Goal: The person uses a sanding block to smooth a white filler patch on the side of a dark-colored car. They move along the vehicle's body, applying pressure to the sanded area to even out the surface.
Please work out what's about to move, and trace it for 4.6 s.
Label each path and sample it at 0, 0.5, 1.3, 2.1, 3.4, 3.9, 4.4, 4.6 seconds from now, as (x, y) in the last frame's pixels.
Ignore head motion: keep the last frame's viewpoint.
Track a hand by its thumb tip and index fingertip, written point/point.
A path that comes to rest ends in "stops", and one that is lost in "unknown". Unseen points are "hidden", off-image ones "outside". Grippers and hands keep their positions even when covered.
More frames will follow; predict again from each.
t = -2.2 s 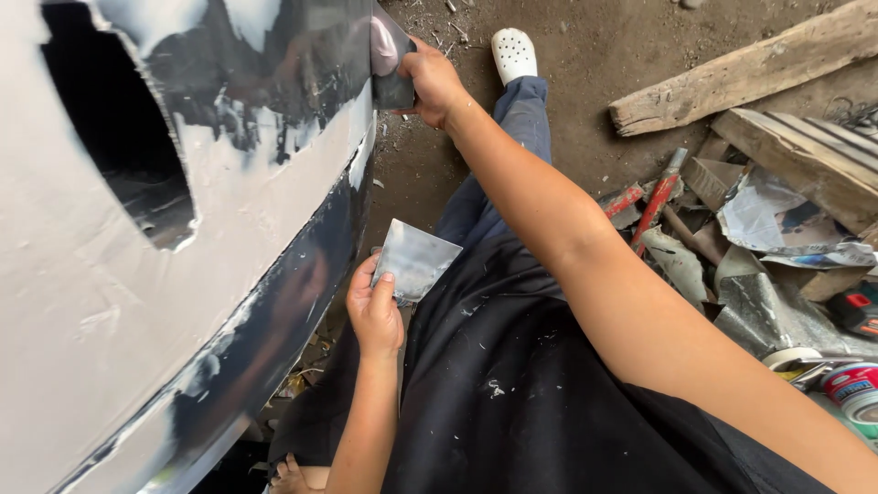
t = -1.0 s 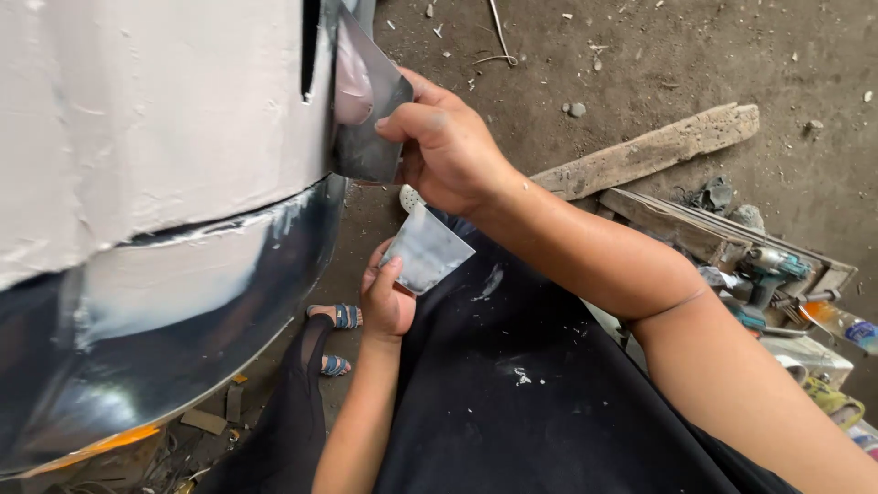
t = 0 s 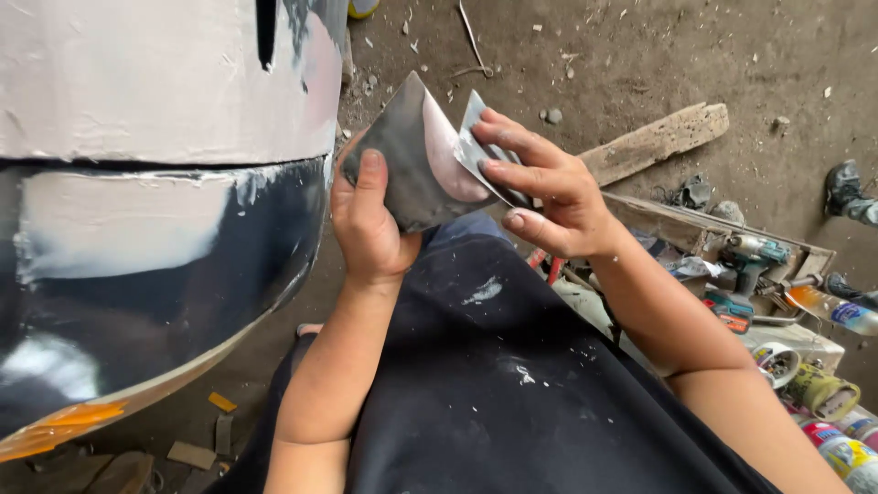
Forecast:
large metal putty spreader: (487, 154) (452, 180) (321, 17) (307, 9) (298, 66) (362, 80) (477, 123) (488, 120)
small metal putty spreader: (416, 161) (358, 153) (389, 224) (388, 225) (394, 242) (376, 221) (402, 153) (400, 151)
left hand: (371, 153)/(387, 122) (329, 187)/(310, 151) (344, 219)/(355, 192) (346, 222)/(361, 199) (346, 240)/(366, 216) (338, 223)/(346, 193) (364, 163)/(357, 128) (376, 180)/(357, 153)
right hand: (513, 217)/(488, 166) (467, 237)/(439, 206) (352, 61)/(313, 22) (351, 47)/(301, 17) (346, 103)/(292, 79) (387, 123)/(358, 90) (502, 180)/(469, 142) (495, 179)/(481, 131)

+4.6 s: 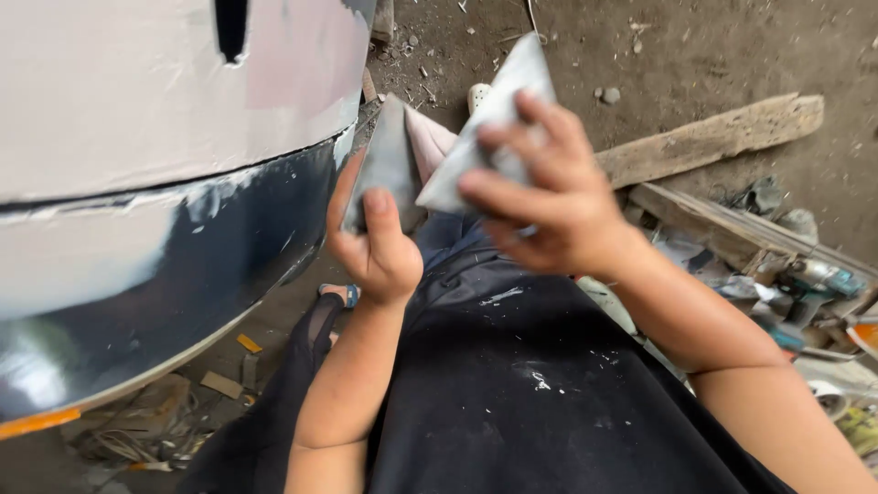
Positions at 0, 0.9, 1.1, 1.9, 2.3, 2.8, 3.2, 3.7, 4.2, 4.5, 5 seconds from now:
large metal putty spreader: (497, 144) (387, 89) (376, 86) (367, 92) (364, 97) (369, 93) (362, 93) (383, 97) (376, 90) (376, 81) (356, 69)
small metal putty spreader: (398, 165) (378, 260) (378, 255) (379, 251) (376, 254) (376, 252) (378, 253) (379, 262) (389, 251) (392, 250) (378, 266)
left hand: (367, 197)/(351, 162) (340, 252)/(346, 227) (342, 248)/(350, 225) (343, 243)/(353, 222) (342, 246)/(349, 224) (343, 245)/(349, 225) (344, 246)/(352, 224) (344, 256)/(350, 236) (356, 248)/(364, 224) (354, 248)/(366, 220) (337, 267)/(352, 233)
right hand: (500, 210)/(485, 160) (393, 87)/(390, 77) (375, 81)/(370, 67) (374, 99)/(376, 76) (366, 99)/(364, 84) (372, 93)/(370, 77) (362, 105)/(364, 83) (387, 88)/(385, 77) (378, 86)/(376, 68) (374, 82)/(371, 60) (357, 66)/(352, 37)

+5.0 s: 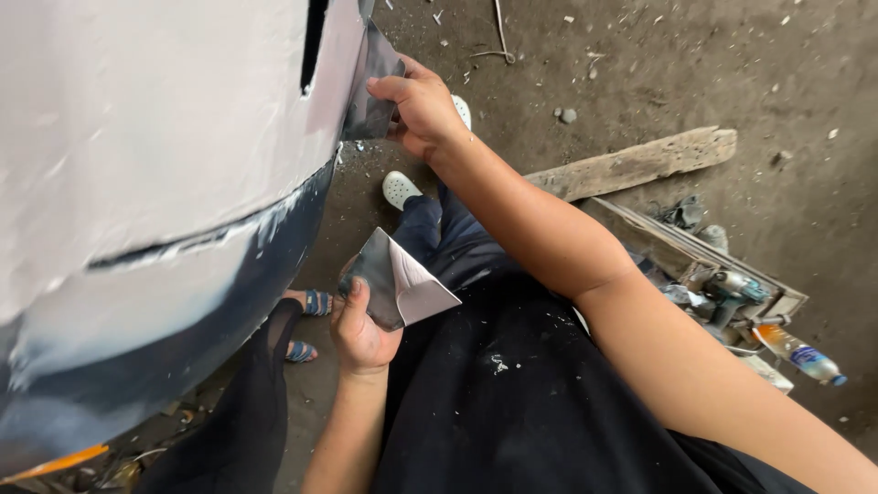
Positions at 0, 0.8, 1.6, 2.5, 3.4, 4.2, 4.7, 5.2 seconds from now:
large metal putty spreader: (372, 85) (351, 123) (511, 291) (516, 286) (474, 202) (429, 111) (395, 85) (363, 84)
small metal putty spreader: (395, 283) (401, 287) (413, 267) (392, 322) (323, 308) (402, 236) (404, 237) (396, 255)
left hand: (357, 284)/(368, 249) (356, 288)/(369, 250) (365, 291)/(359, 243) (361, 371)/(339, 326) (270, 358)/(216, 264) (370, 209)/(391, 199) (366, 214)/(383, 199) (361, 234)/(376, 223)
right hand: (375, 83)/(369, 53) (353, 87)/(350, 56) (517, 306)/(487, 272) (525, 324)/(492, 342) (494, 217)/(480, 174) (440, 103)/(430, 89) (403, 71)/(393, 67) (368, 66)/(359, 72)

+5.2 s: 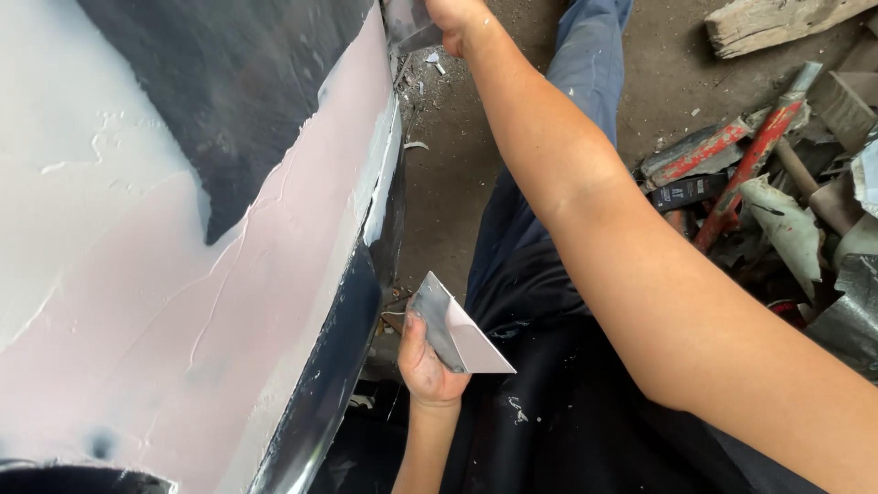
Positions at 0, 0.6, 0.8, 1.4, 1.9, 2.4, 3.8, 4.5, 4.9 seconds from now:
large metal putty spreader: (409, 22) (398, 23) (392, 38) (359, 117) (432, 17) (407, 10) (516, 400) (457, 13) outside
small metal putty spreader: (454, 329) (465, 324) (464, 329) (446, 348) (465, 320) (463, 316) (379, 401) (429, 348) (454, 314)
left hand: (411, 314)/(429, 288) (416, 312)/(438, 280) (412, 318)/(437, 285) (390, 343)/(420, 307) (420, 311)/(445, 282) (420, 309)/(440, 286) (325, 439)/(328, 369) (378, 363)/(386, 323) (400, 311)/(420, 280)
right hand: outside/(400, 2) (402, 13)/outside (390, 39)/(373, 3) (374, 126)/(347, 75) outside outside (575, 417)/(512, 439) (472, 7)/outside outside

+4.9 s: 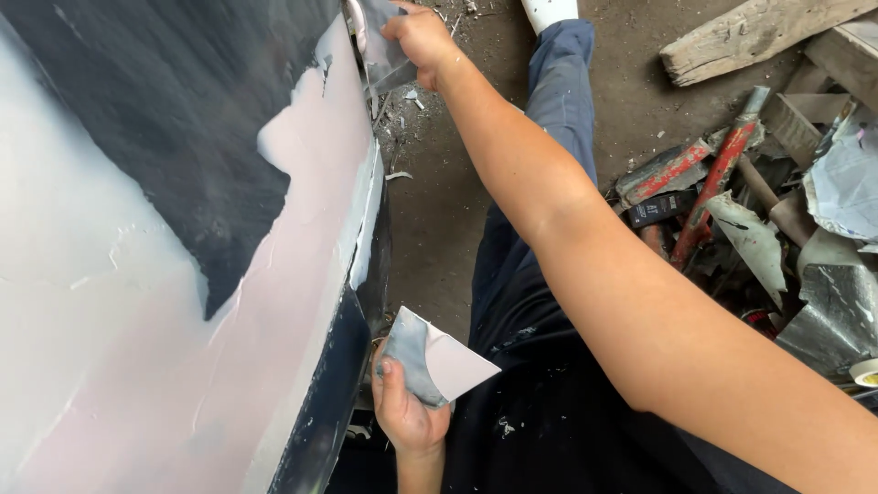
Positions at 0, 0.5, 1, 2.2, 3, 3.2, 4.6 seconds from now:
large metal putty spreader: (383, 44) (374, 59) (352, 108) outside (296, 238) (261, 117) hidden
small metal putty spreader: (434, 360) (430, 363) (427, 384) outside outside outside (420, 439)
left hand: (380, 361)/(400, 327) (378, 366)/(398, 331) (375, 387)/(396, 349) outside/(287, 473) outside outside (389, 463)/(398, 423)
right hand: (384, 30)/(372, 11) (374, 54)/(360, 20) (350, 109)/(328, 65) outside (482, 398)/(412, 393) (352, 148)/(294, 112) unknown

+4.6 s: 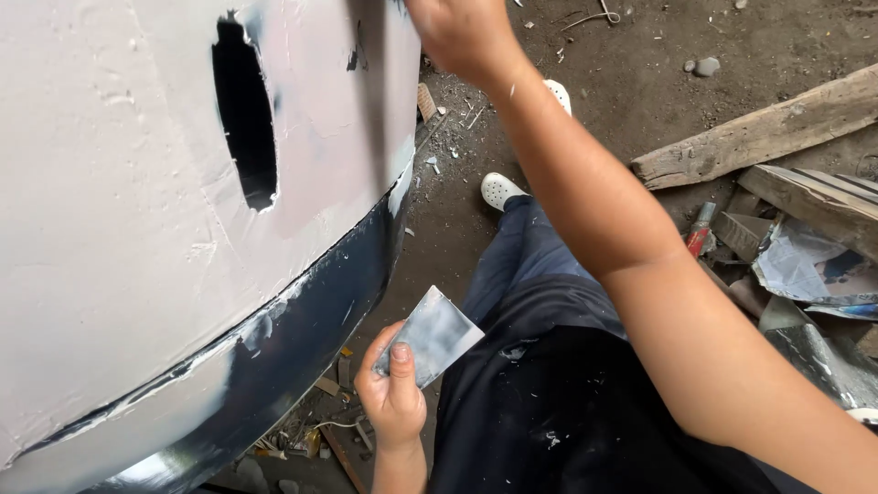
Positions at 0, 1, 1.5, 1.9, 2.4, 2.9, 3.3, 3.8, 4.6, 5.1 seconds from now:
large metal putty spreader: hidden hidden (363, 83) (376, 69) (391, 52) (320, 33) (335, 36) (342, 109) (350, 198) (385, 90)
small metal putty spreader: (432, 338) (432, 356) (431, 341) (444, 342) (443, 329) (437, 320) (438, 319) (448, 320) (416, 383) (402, 403)
left hand: (400, 349)/(410, 326) (404, 361)/(415, 340) (404, 345)/(414, 326) (417, 345)/(428, 325) (418, 333)/(431, 317) (413, 322)/(425, 307) (416, 325)/(427, 311) (426, 324)/(440, 308) (386, 398)/(394, 371) (361, 426)/(369, 388)

